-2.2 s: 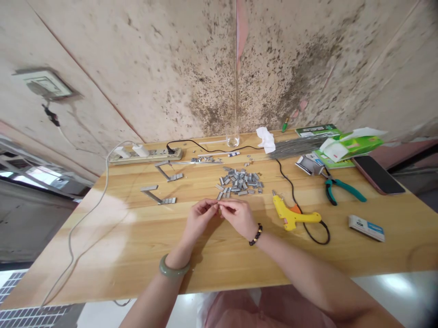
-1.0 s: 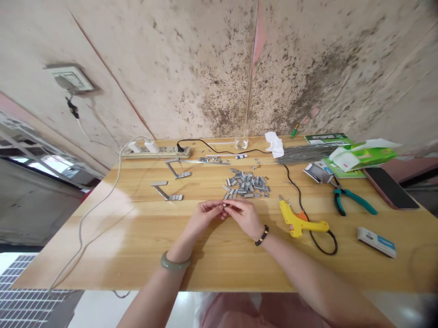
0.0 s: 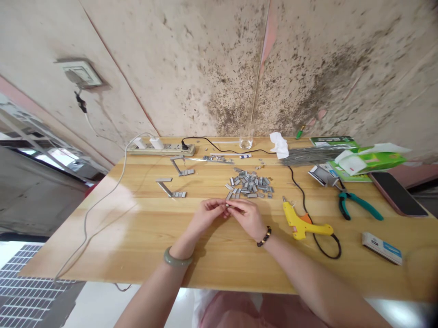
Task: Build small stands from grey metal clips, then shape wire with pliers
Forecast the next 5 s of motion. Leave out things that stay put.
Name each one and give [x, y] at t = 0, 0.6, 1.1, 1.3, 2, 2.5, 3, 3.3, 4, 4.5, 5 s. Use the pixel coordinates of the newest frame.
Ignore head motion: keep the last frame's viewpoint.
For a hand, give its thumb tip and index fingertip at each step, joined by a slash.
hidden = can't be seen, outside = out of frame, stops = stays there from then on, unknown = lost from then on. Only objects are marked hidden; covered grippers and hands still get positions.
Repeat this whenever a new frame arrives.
right hand: [229, 208]/[223, 203] [230, 206]/[222, 202] [230, 207]/[223, 204] [230, 207]/[223, 205] [229, 207]/[222, 205] [228, 206]/[225, 203] [230, 205]/[227, 201] [230, 206]/[225, 203] [231, 208]/[226, 203] [231, 209]/[227, 199] [231, 203]/[233, 196]

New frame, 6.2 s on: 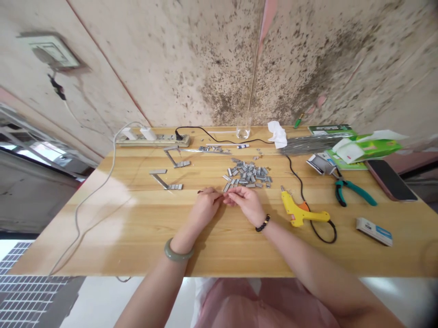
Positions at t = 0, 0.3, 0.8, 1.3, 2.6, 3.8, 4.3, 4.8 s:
small grey metal clip: [224, 196] hidden hidden hidden [214, 195] stops
left hand: [222, 198]/[226, 199] [220, 194]/[223, 197] [225, 193]/[227, 196] [225, 193]/[227, 199] [187, 178]/[193, 178] [159, 174]/[165, 171] [161, 173]/[165, 171] [156, 174]/[166, 171]
right hand: [228, 194]/[229, 193] [229, 193]/[230, 191] [225, 198]/[224, 191] [223, 199]/[221, 191] [195, 179]/[194, 176] [167, 177]/[163, 175] [169, 178]/[163, 175] [188, 187]/[180, 180]

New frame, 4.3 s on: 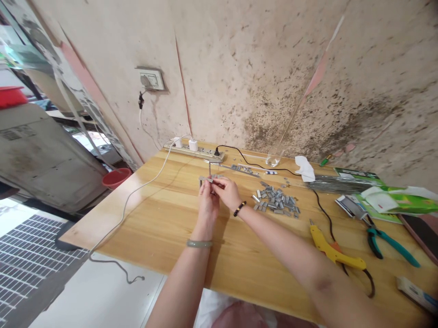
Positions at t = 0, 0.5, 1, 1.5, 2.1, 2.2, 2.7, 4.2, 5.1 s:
left hand: [208, 180]/[211, 179] [204, 179]/[211, 178] [242, 193]/[242, 192] [247, 211]/[249, 214] [241, 204]/[246, 205] [242, 204]/[247, 205] [242, 204]/[245, 204] [317, 201]/[313, 204] [300, 195]/[300, 197]
right hand: [211, 185]/[207, 181] [226, 197]/[220, 189] [275, 249]/[265, 243] [292, 263]/[280, 258] [281, 249]/[277, 250] [281, 247]/[277, 248] [277, 246]/[272, 246] [273, 267]/[275, 262] [276, 262]/[277, 260]

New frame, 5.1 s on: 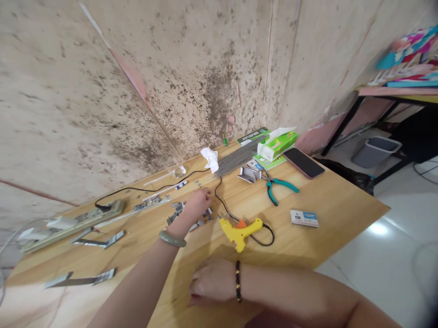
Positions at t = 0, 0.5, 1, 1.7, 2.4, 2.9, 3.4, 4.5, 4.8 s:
long thin metal wire: hidden hidden hidden [230, 165] [183, 223] [195, 254] [194, 252] [173, 205] [167, 209]
left hand: [207, 199]/[211, 198] [207, 191]/[211, 191] [209, 190]/[211, 186] [210, 182]/[209, 186] [142, 260]/[143, 268] [160, 311]/[162, 325] [187, 290]/[187, 302] [180, 254]/[185, 254] [175, 254]/[183, 251]
right hand: [189, 307]/[198, 295] [190, 305]/[199, 292] [190, 302]/[200, 294] [191, 303]/[200, 292] [189, 289]/[186, 281] [188, 259]/[194, 265] [189, 254]/[194, 265] [192, 260]/[188, 254] [188, 265]/[185, 252]

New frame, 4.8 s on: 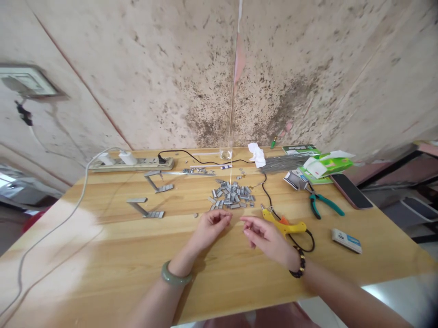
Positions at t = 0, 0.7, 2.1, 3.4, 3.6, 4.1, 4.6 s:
long thin metal wire: [231, 178] [241, 202] [247, 193] [278, 225] [289, 211] [285, 208] [268, 192]
left hand: [232, 217]/[233, 218] [235, 225]/[238, 228] [235, 225]/[234, 231] [230, 214]/[229, 217] [229, 213]/[228, 216] [230, 213]/[229, 217] [235, 217]/[237, 221]
right hand: [244, 230]/[238, 220] [238, 210]/[235, 209] [237, 214]/[234, 212] [231, 227]/[228, 215] [229, 232]/[228, 211] [228, 230]/[230, 211] [240, 211]/[235, 209]

